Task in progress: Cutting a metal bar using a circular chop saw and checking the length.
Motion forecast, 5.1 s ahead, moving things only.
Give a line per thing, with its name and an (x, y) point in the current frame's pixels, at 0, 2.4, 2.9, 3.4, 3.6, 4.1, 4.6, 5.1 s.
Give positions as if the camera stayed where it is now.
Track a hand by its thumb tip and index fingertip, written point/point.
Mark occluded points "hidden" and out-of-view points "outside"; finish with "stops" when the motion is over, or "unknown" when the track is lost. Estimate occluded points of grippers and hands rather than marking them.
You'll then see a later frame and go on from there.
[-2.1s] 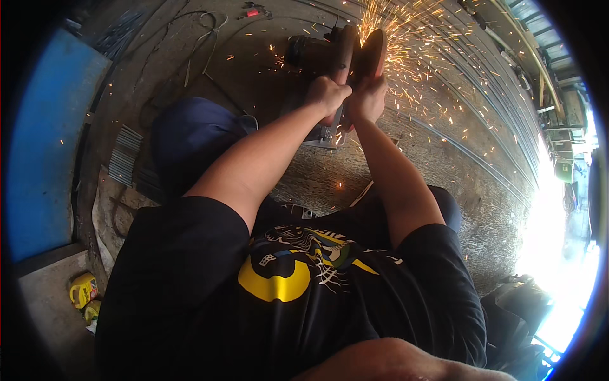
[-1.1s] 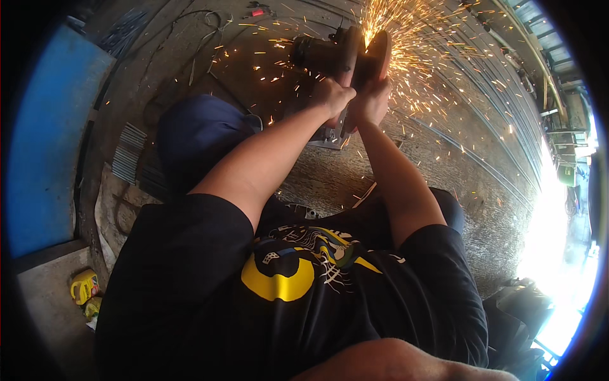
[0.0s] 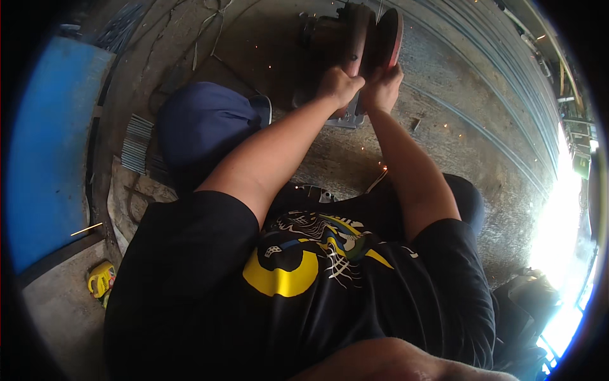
red chop saw: (362, 40) (355, 43) (377, 26) (376, 14) stops
left hand: (362, 81)/(351, 79) outside outside (317, 44)/(311, 51) (302, 107)/(301, 113) (331, 151)/(322, 115) (339, 149)/(329, 126) (330, 142)/(325, 120)

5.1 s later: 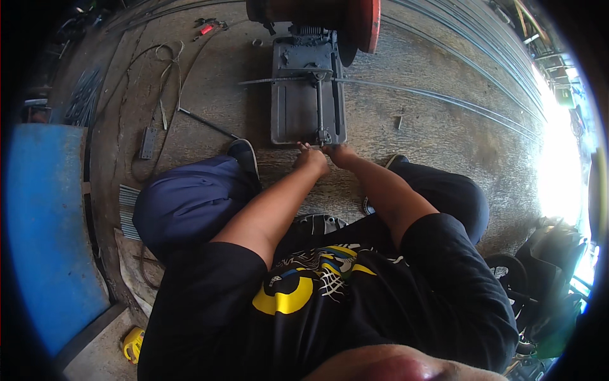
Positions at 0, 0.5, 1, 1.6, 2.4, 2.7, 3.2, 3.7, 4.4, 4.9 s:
saw vise screw handle: (321, 148) (340, 150) (324, 153) (328, 150) (326, 151) (326, 154) (323, 150) (325, 154) (325, 155) (317, 152)
left hand: (321, 168)/(310, 146) (342, 172)/(333, 156) (328, 173)/(324, 160) (339, 175)/(339, 146) (322, 202)/(316, 202) (335, 181)/(341, 161) (320, 185)/(318, 180) (309, 177)/(306, 165) (320, 177)/(332, 154) (281, 208)/(281, 200)
right hand: (321, 149)/(330, 150) (337, 153)/(348, 156) (356, 162)/(363, 160) (351, 166)/(359, 163) (349, 164)/(355, 163) (349, 166)/(358, 165) (347, 163)/(354, 165) (345, 164)/(353, 163) (350, 166)/(354, 165) (343, 160)/(347, 158)

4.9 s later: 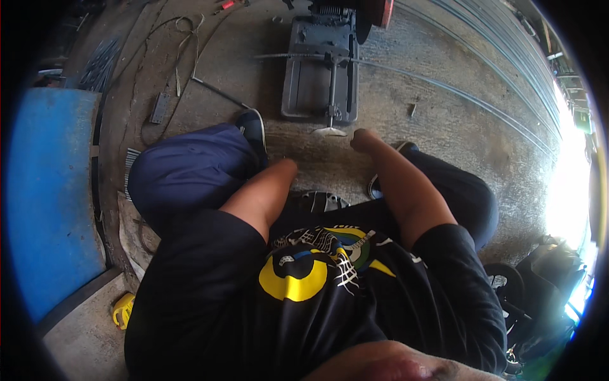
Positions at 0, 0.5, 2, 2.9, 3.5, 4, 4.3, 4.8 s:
red chop saw: (344, 9) (344, 9) (344, 9) (344, 9) (344, 9) outside outside outside
short metal bar: (303, 55) (303, 55) (316, 48) (276, 18) (424, 90) (457, 97) (484, 65) (475, 46)
left hand: (287, 183)/(288, 175) (336, 165)/(347, 148) (287, 61)/(285, 69) (281, 17)/(279, 25) outside outside outside (450, 39)/(457, 22)
right hand: (354, 143)/(359, 141) (364, 146)/(367, 146) (309, 99)/(310, 100) (286, 60)/(290, 62) (422, 58)/(399, 57) (419, 79)/(405, 84) (484, 69)/(476, 59) (476, 70)/(468, 58)

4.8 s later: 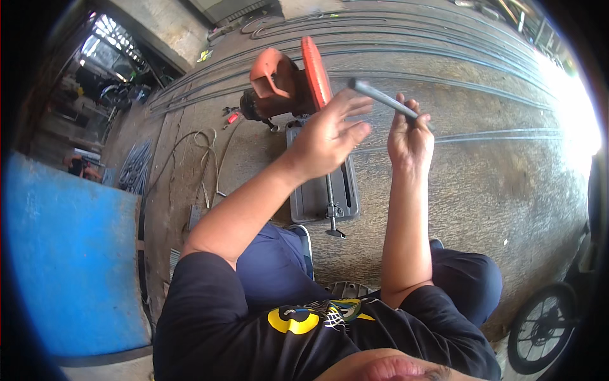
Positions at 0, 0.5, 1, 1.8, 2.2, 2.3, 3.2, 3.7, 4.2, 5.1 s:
short metal bar: (398, 107) (352, 80) (446, 97) (367, 180) (359, 177) (358, 176) (354, 176) (355, 177) (358, 184) (354, 181)
left hand: (364, 123)/(368, 93) (346, 60)/(353, 60) (383, 168)/(393, 170) (256, 45)/(271, 54) (259, 54)/(268, 59) (258, 57)/(268, 59) (260, 58)/(270, 60) (261, 59)/(271, 60) (260, 54)/(271, 58) (264, 56)/(270, 58)
right hand: (429, 117)/(416, 109) (372, 114)/(351, 107) (434, 94)/(429, 89) (365, 171)/(359, 179) (357, 171)/(351, 178) (356, 170)/(350, 178) (353, 172)/(353, 179) (352, 173)/(354, 178) (357, 174)/(352, 183) (352, 170)/(350, 187)

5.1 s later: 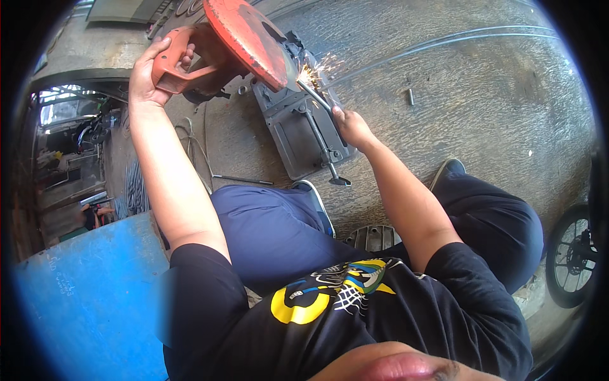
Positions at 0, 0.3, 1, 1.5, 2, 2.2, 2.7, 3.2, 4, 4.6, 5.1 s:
short metal bar: (341, 118) (341, 118) (341, 117) (339, 119) (340, 133) (337, 136) (336, 135) (341, 130) (343, 130) (341, 122) (361, 97)
right hand: (334, 107)/(339, 126) (335, 108)/(341, 124) (334, 109)/(337, 125) (335, 111)/(335, 121) (331, 115)/(330, 130) (327, 117)/(327, 130) (326, 119)/(327, 128) (327, 117)/(333, 124) (330, 117)/(334, 124) (330, 116)/(336, 122) (352, 93)/(358, 90)

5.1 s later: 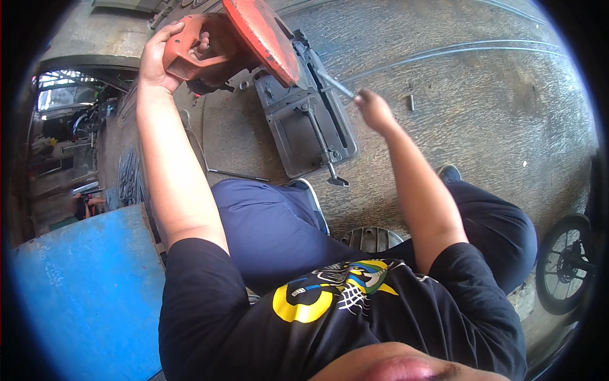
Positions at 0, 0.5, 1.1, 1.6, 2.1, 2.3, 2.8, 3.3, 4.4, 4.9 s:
short metal bar: (362, 100) (385, 54) (365, 55) (364, 60) (365, 61) (365, 61) (367, 61) hidden (367, 61) (366, 60)
left hand: (178, 25)/(196, 21) (171, 31)/(194, 26) (166, 34)/(193, 28) unknown
right hand: (353, 96)/(358, 93) (374, 50)/(383, 52) (346, 56)/(354, 59) (354, 63)/(346, 65) (345, 63)/(350, 66) stops

